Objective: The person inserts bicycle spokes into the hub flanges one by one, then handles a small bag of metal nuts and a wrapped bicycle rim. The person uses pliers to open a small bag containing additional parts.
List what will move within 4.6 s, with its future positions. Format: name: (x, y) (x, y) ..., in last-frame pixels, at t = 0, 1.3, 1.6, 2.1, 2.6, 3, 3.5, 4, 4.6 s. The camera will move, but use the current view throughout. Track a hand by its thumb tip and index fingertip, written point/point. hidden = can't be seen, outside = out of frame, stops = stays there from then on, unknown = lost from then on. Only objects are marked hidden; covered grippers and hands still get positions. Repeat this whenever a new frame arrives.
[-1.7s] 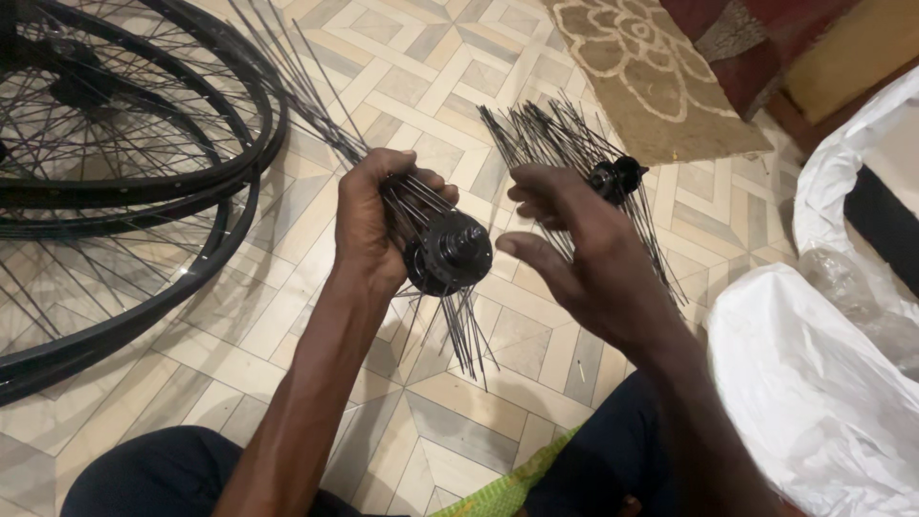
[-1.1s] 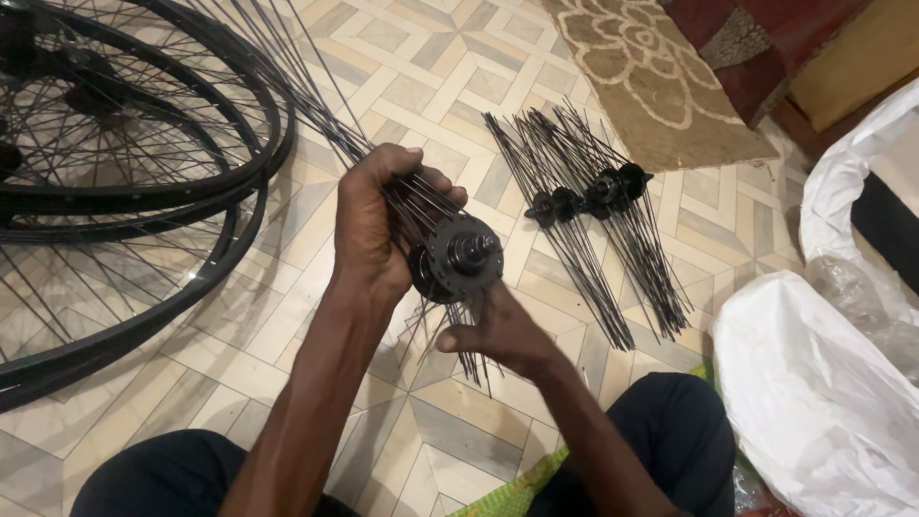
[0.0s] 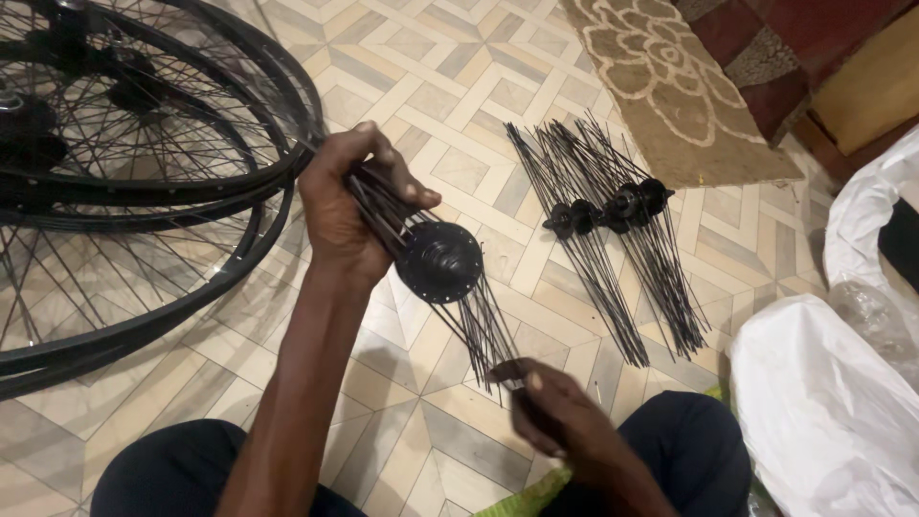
black bicycle hub with spokes: (439, 261) (344, 217) (351, 219) (374, 225) (397, 240) (407, 241) (412, 243) stops
bunch of black spokes: (482, 345) (478, 302) (499, 320) (557, 280) (532, 290) (585, 204) (570, 161) (594, 153) (564, 167)
left hand: (367, 128)/(377, 153) (280, 96)/(279, 115) (293, 100)/(294, 123) (327, 113)/(333, 134) (364, 129)/(364, 146) (381, 142)/(387, 163) (392, 149)/(397, 169) (397, 149)/(402, 168) (400, 150)/(405, 167)
right hand: (531, 378)/(491, 376) (478, 297)/(481, 289) (491, 306)/(491, 307) (559, 278)/(554, 270) (525, 303)/(519, 296) (566, 240)/(558, 221) (539, 200)/(537, 186) (604, 177)/(601, 163) (546, 196)/(546, 184)

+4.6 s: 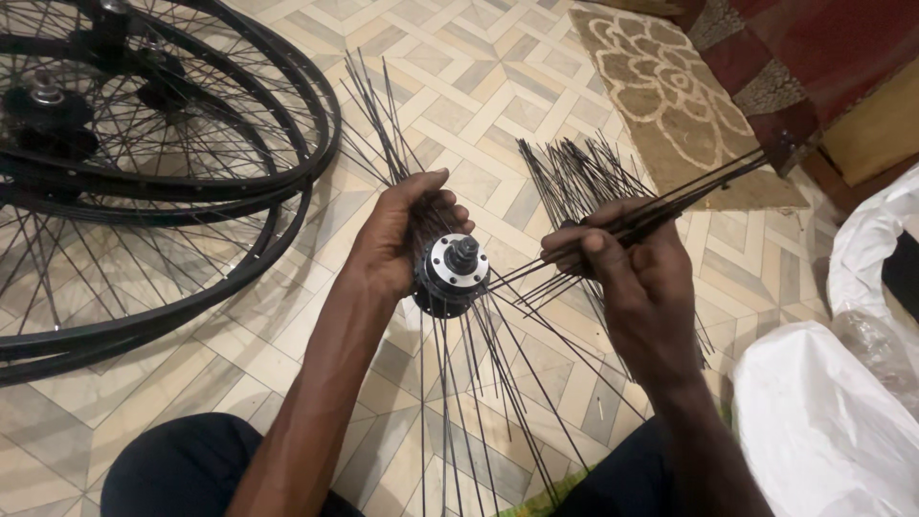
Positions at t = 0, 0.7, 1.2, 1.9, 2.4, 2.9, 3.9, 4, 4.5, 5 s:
black bicycle hub with spokes: (451, 271) (452, 268) (460, 274) (463, 268) (464, 269) (463, 263) (465, 254) (466, 253) (468, 255) (474, 260)
bunch of black spokes: (646, 218) (740, 199) (660, 191) (646, 194) (665, 186) (627, 246) (696, 224) (697, 223) (658, 204) (601, 211)
right hand: (596, 233)/(596, 220) (675, 207)/(686, 183) (612, 202)/(609, 182) (589, 213)/(588, 200) (610, 203)/(608, 192) (580, 263)/(567, 264) (649, 232)/(661, 214) (655, 230)/(661, 216) (625, 211)/(631, 200) (563, 271)/(573, 270)

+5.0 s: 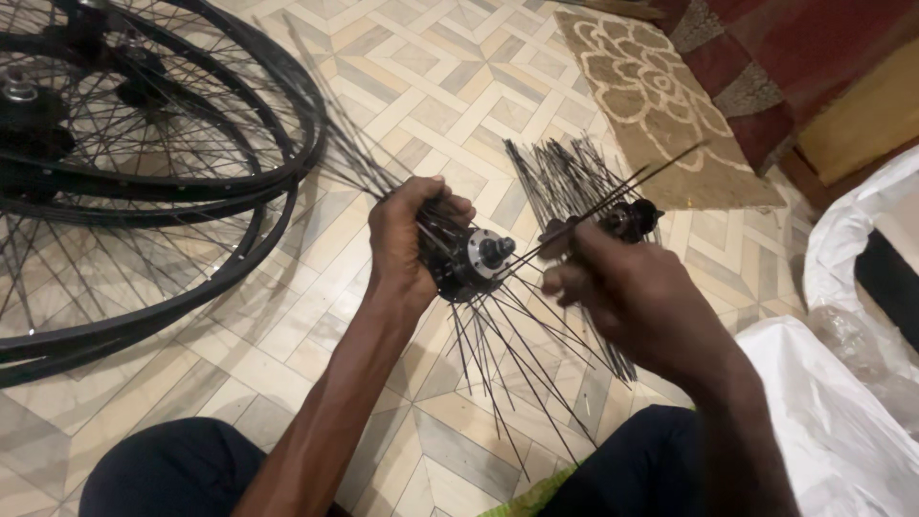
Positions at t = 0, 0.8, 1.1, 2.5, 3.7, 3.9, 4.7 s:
black bicycle hub with spokes: (471, 263) (470, 240) (472, 241) (452, 261) stops
bunch of black spokes: (600, 213) (671, 259) (673, 252) hidden hidden hidden hidden
small bunch of black spokes: hidden hidden hidden (490, 365) (767, 247) (736, 247) (722, 240)
left hand: (433, 180)/(443, 189) (419, 173)/(417, 175) (421, 173)/(419, 175) (425, 161)/(425, 172) (403, 149)/(407, 170) stops
right hand: (563, 273)/(572, 272) (597, 251)/(610, 240) (591, 251)/(604, 238) (471, 331)/(496, 315) (741, 233)/(764, 210) (680, 236)/(700, 216) (669, 234)/(688, 212)

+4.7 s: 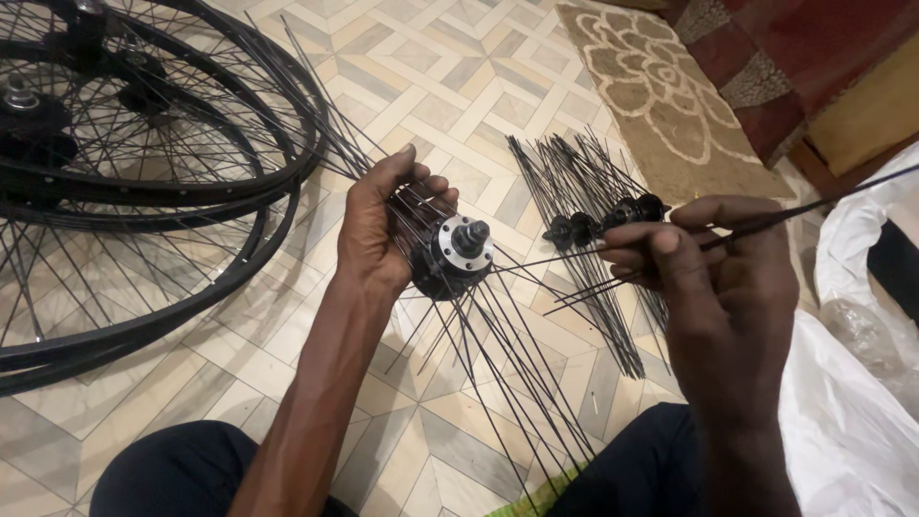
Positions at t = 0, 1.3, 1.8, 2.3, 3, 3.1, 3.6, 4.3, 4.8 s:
small bunch of black spokes: (725, 238) (788, 212) (701, 224) (642, 249) (718, 236) (717, 233) (614, 214) hidden hidden
left hand: (404, 150)/(411, 169) (388, 144)/(393, 161) (398, 152)/(404, 165) (406, 155)/(413, 169) (415, 158)/(424, 169) (418, 160)/(428, 171) (428, 169)/(435, 176) (425, 165)/(431, 170) (429, 164)/(434, 168)
right hand: (670, 232)/(690, 210) (749, 221)/(768, 183) (608, 242)/(628, 235) (569, 255)/(583, 247) (699, 213)/(725, 215) (679, 211)/(707, 210) (538, 251)/(551, 223) (547, 252)/(547, 239) (541, 260)/(531, 252)

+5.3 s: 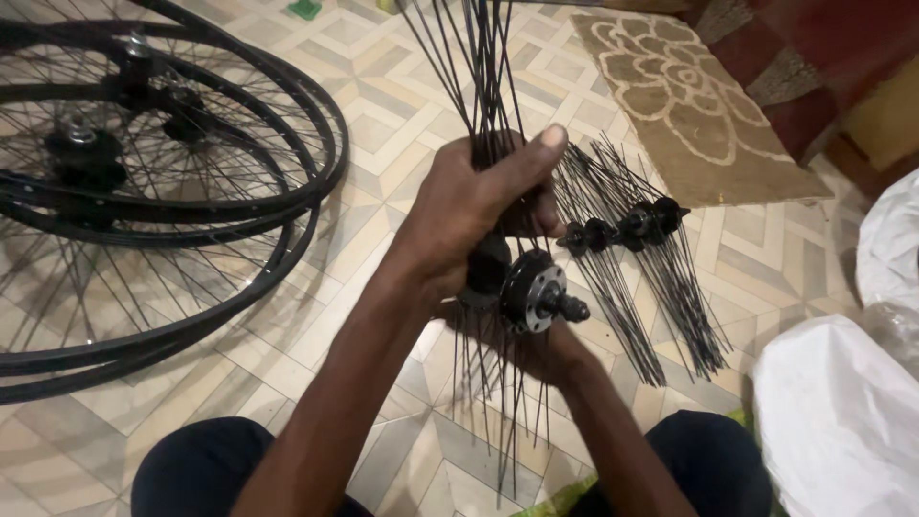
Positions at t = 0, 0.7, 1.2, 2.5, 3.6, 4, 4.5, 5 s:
black bicycle hub with spokes: (520, 287) (506, 286) (583, 251) (548, 232) (575, 229) (582, 221) (590, 216) (589, 217)
left hand: (553, 148)/(536, 189) (487, 150)/(489, 188) (558, 171)/(552, 178) (511, 115)/(520, 136) (555, 149)/(556, 152) (582, 165)/(577, 165) (602, 163)/(571, 180) (590, 172)/(570, 186)
right hand: (524, 271)/(465, 282) (549, 447)/(535, 429) (640, 358)/(659, 327) (616, 332)/(634, 303) (619, 335)/(588, 336) (616, 310)/(628, 294) (618, 300)/(633, 287) (613, 309)/(636, 291)

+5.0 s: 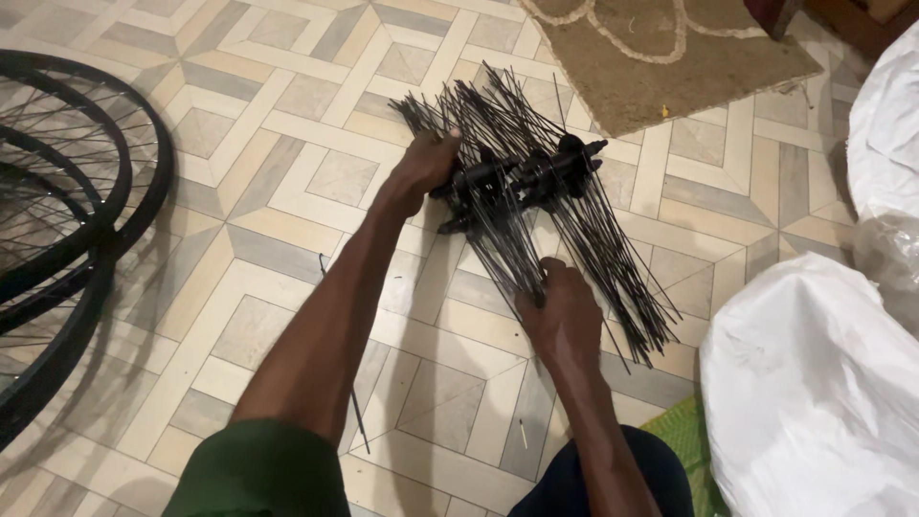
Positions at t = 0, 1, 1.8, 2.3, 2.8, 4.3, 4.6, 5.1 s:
single black spoke: (353, 395) (334, 367) outside outside hidden outside stops
white plastic sack: (811, 388) (811, 388) (811, 388) (907, 346) hidden outside stops
left hand: (462, 118)/(452, 140) (362, 353)/(351, 362) outside/(737, 495) (712, 512)/(701, 484) (705, 511)/(704, 500) outside/(720, 509) outside outside
right hand: (517, 294)/(546, 262) (502, 315)/(501, 304) outside outside unknown

